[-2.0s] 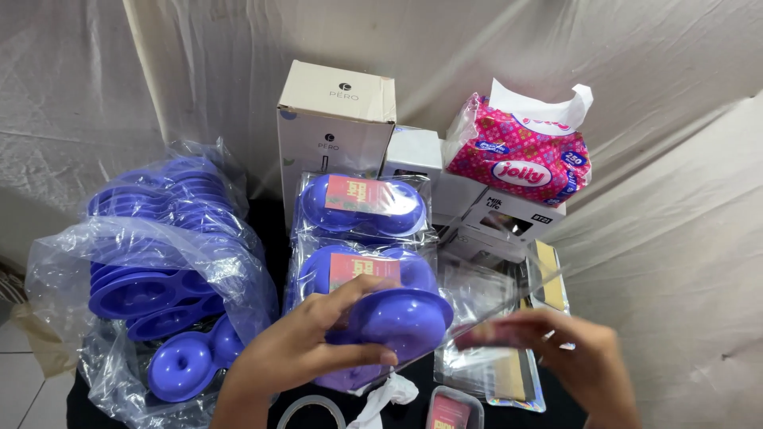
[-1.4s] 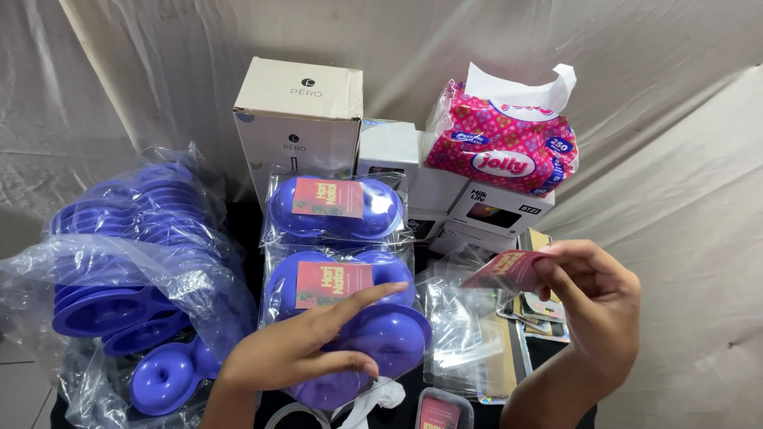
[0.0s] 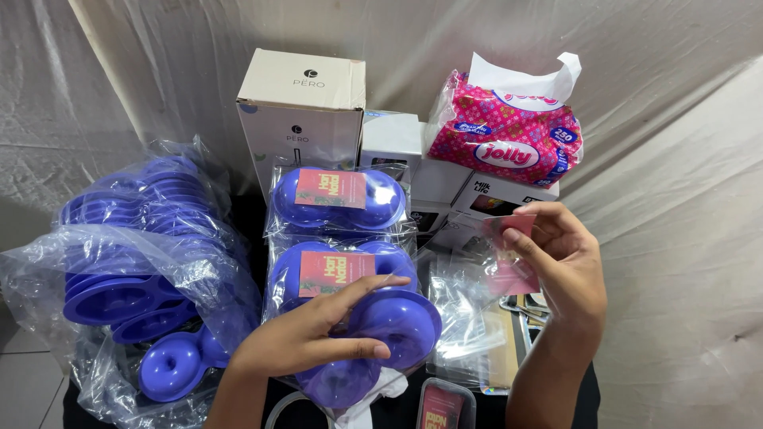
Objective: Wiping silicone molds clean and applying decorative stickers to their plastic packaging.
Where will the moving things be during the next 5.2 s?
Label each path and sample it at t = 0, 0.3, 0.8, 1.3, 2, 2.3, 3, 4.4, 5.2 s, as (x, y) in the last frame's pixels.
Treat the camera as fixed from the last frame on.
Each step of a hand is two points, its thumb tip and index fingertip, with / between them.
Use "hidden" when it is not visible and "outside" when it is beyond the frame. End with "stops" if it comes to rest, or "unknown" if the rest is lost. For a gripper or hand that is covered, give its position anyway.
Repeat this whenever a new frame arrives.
purple silicone donut mold: (372, 343) (381, 353) (380, 355) (385, 371) (388, 366) (387, 366) (404, 400) (409, 341) (437, 364)
clear plastic packaging bag: (411, 316) (416, 326) (419, 338) (435, 348) (435, 349) (434, 349) (455, 373) (430, 314) (463, 361)
red Hari Natal sticker card: (511, 254) (506, 259) (482, 327) (432, 363) (426, 365) (423, 369) (437, 386) hidden hidden
left hand: (386, 354)/(407, 283) (399, 362)/(421, 296) (407, 361)/(426, 304) (412, 340)/(440, 317) (407, 320)/(445, 317) (408, 323)/(442, 318) (424, 322)/(454, 334) (375, 282)/(409, 257) (487, 422)/(459, 364)
right hand: (508, 235)/(518, 217) (532, 232)/(522, 222) (520, 305)/(521, 295) (465, 335)/(468, 322) (483, 345)/(461, 338) (482, 334)/(462, 342) (508, 329)/(476, 350) (550, 236)/(564, 211) (490, 236)/(501, 233)

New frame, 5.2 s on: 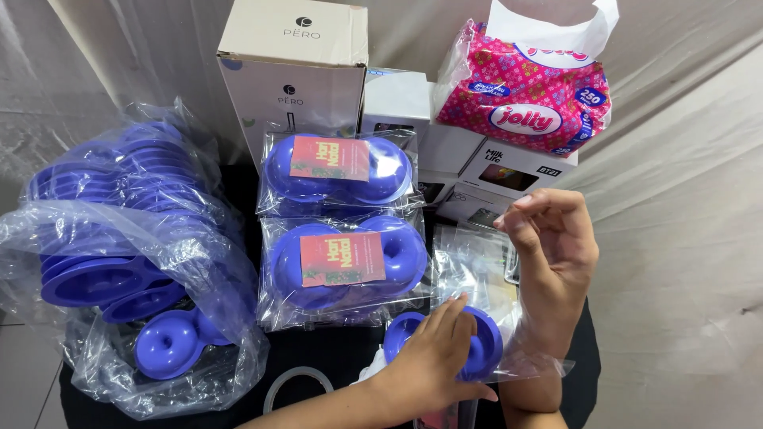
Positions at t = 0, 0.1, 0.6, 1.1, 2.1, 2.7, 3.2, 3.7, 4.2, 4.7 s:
purple silicone donut mold: (444, 342) (444, 345) (489, 357) (460, 333) (428, 343) (418, 318) (418, 340) (440, 330) stops
clear plastic packaging bag: (471, 340) (471, 342) (527, 363) (490, 318) (438, 313) (436, 292) (444, 333) (450, 317) (445, 328) (439, 328)
left hand: (495, 400)/(467, 342) (491, 403)/(477, 299) (513, 428)/(483, 277) (503, 404)/(422, 255) (415, 297)/(432, 239) (386, 280)/(414, 242) (399, 296)/(417, 308) (449, 313)/(463, 252) (441, 307)/(450, 249) (394, 283)/(395, 252)
right hand: (511, 213)/(523, 210) (515, 220)/(526, 216) (747, 293)/(716, 246) (493, 364)/(515, 280) (483, 291)/(471, 263) (490, 276)/(483, 262) (497, 300)/(492, 326) (519, 293)/(539, 290) (504, 373)/(447, 347) (449, 329)/(425, 326)

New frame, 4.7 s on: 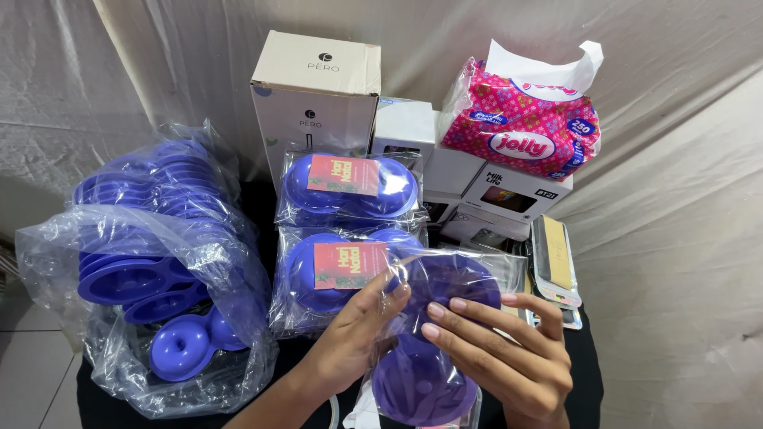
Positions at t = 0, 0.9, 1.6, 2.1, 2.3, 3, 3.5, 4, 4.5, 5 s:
purple silicone donut mold: (436, 338) (429, 331) (415, 319) (429, 321) (429, 328) (438, 336) (413, 305) (427, 293) (365, 269) (382, 225)
clear plastic packaging bag: (439, 334) (434, 324) (421, 310) (431, 315) (431, 322) (440, 327) (416, 299) (427, 293) (365, 269) (382, 225)
red Hari Natal sticker card: hidden hidden hidden hidden hidden hidden hidden (442, 279) (389, 259) (406, 215)
left hand: (398, 291)/(399, 266) (424, 339)/(436, 255) (371, 289)/(406, 248) (399, 304)/(425, 275) (393, 298)/(429, 280) (436, 318)/(448, 261) (396, 297)/(403, 239) (361, 282)/(367, 215) (333, 297)/(296, 202) (365, 274)/(330, 193)
right hand: (447, 329)/(425, 327) (465, 335)/(507, 267) (465, 315)/(473, 286) (497, 291)/(493, 291) (503, 297)/(503, 302) (526, 278)/(528, 261) (480, 296)/(503, 248) (458, 329)/(495, 293) (420, 284)/(410, 271) (433, 254)/(459, 211)

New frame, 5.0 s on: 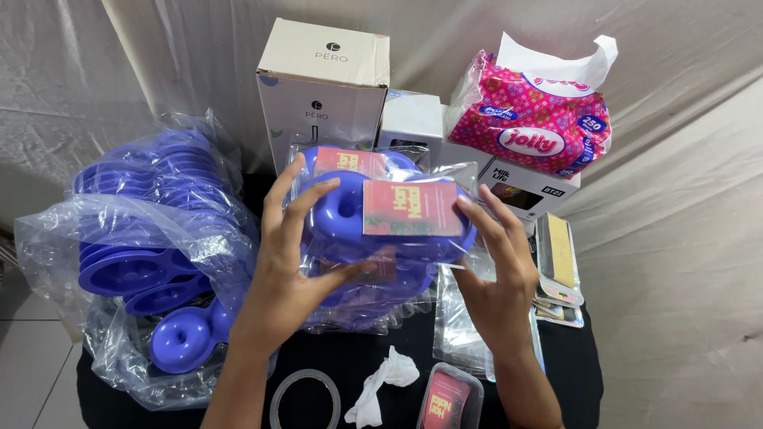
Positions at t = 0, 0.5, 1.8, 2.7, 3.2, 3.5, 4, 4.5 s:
purple silicone donut mold: (387, 218) (373, 187) (360, 160) stops
clear plastic packaging bag: (387, 218) (373, 185) (361, 161) stops
red Hari Natal sticker card: (412, 209) (397, 178) (381, 148) stops
purple silicone donut mold: (209, 329) (209, 329) (209, 329) (209, 329) (209, 329) (209, 329) (217, 321) (120, 351)
left hand: (369, 267)/(336, 185) (359, 239)/(316, 174) (301, 195)/(299, 180) (292, 226)/(287, 215) (202, 299)/(196, 278) (207, 301)/(219, 301) (241, 350)/(227, 295) (108, 369)/(79, 311)
right hand: (439, 249)/(466, 205) (433, 226)/(450, 172) (428, 213)/(436, 176) outside/(393, 428) outside/(373, 413) outside/(385, 409) outside outside

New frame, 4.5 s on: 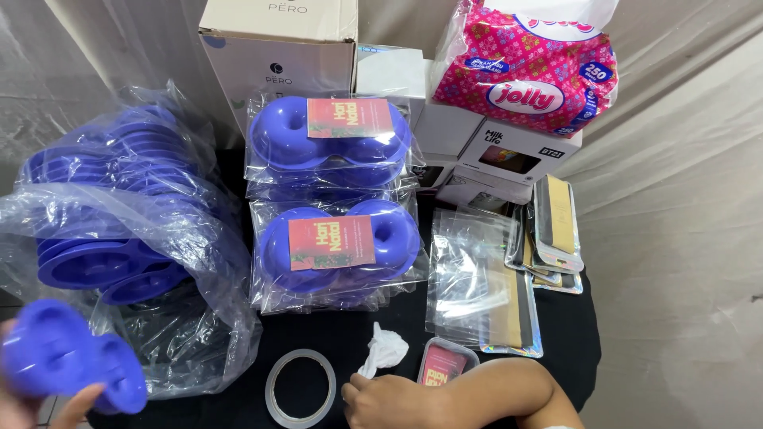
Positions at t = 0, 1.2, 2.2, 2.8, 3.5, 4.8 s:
purple silicone donut mold: (78, 360) (362, 266) (320, 287) (354, 297) (399, 308) (410, 344)
crumpled white tissue: (383, 352) (388, 312) (369, 329) (440, 325) (441, 260) (459, 326)
left hand: (91, 365)/(58, 307) (327, 227)/(421, 262) (304, 254)/(379, 224) (327, 271)/(422, 269) (384, 248)/(428, 201) (403, 284)/(463, 248)
right hand: (355, 411)/(363, 410) (425, 360)/(380, 311) (381, 351)/(375, 327) (446, 338)/(448, 335) (425, 296)/(416, 276) (453, 364)/(453, 351)

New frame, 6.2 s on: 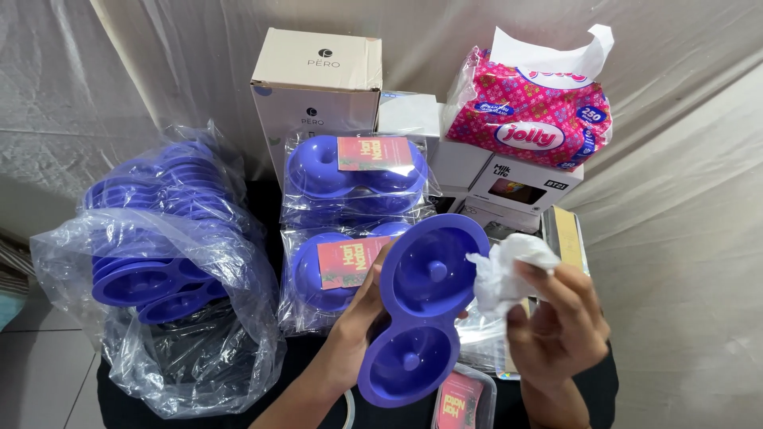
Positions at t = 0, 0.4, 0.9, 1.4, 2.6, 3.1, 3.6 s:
purple silicone donut mold: (422, 313) (403, 297) (428, 323) (445, 339) (420, 315) (425, 303) (376, 295)
crumpled white tissue: (510, 272) (420, 326) (458, 317) (467, 318) (415, 390) (422, 346) (450, 400)
left hand: (380, 265)/(432, 248) (354, 270)/(398, 219) (391, 288)/(439, 233) (427, 298)/(478, 261) (370, 273)/(412, 222) (382, 284)/(417, 225) (320, 267)/(357, 267)
right hand: (515, 301)/(533, 267) (426, 346)/(438, 338) (464, 338)/(471, 321) (461, 327)/(470, 322) (432, 400)/(431, 385) (421, 368)/(432, 355) (466, 427)/(454, 383)

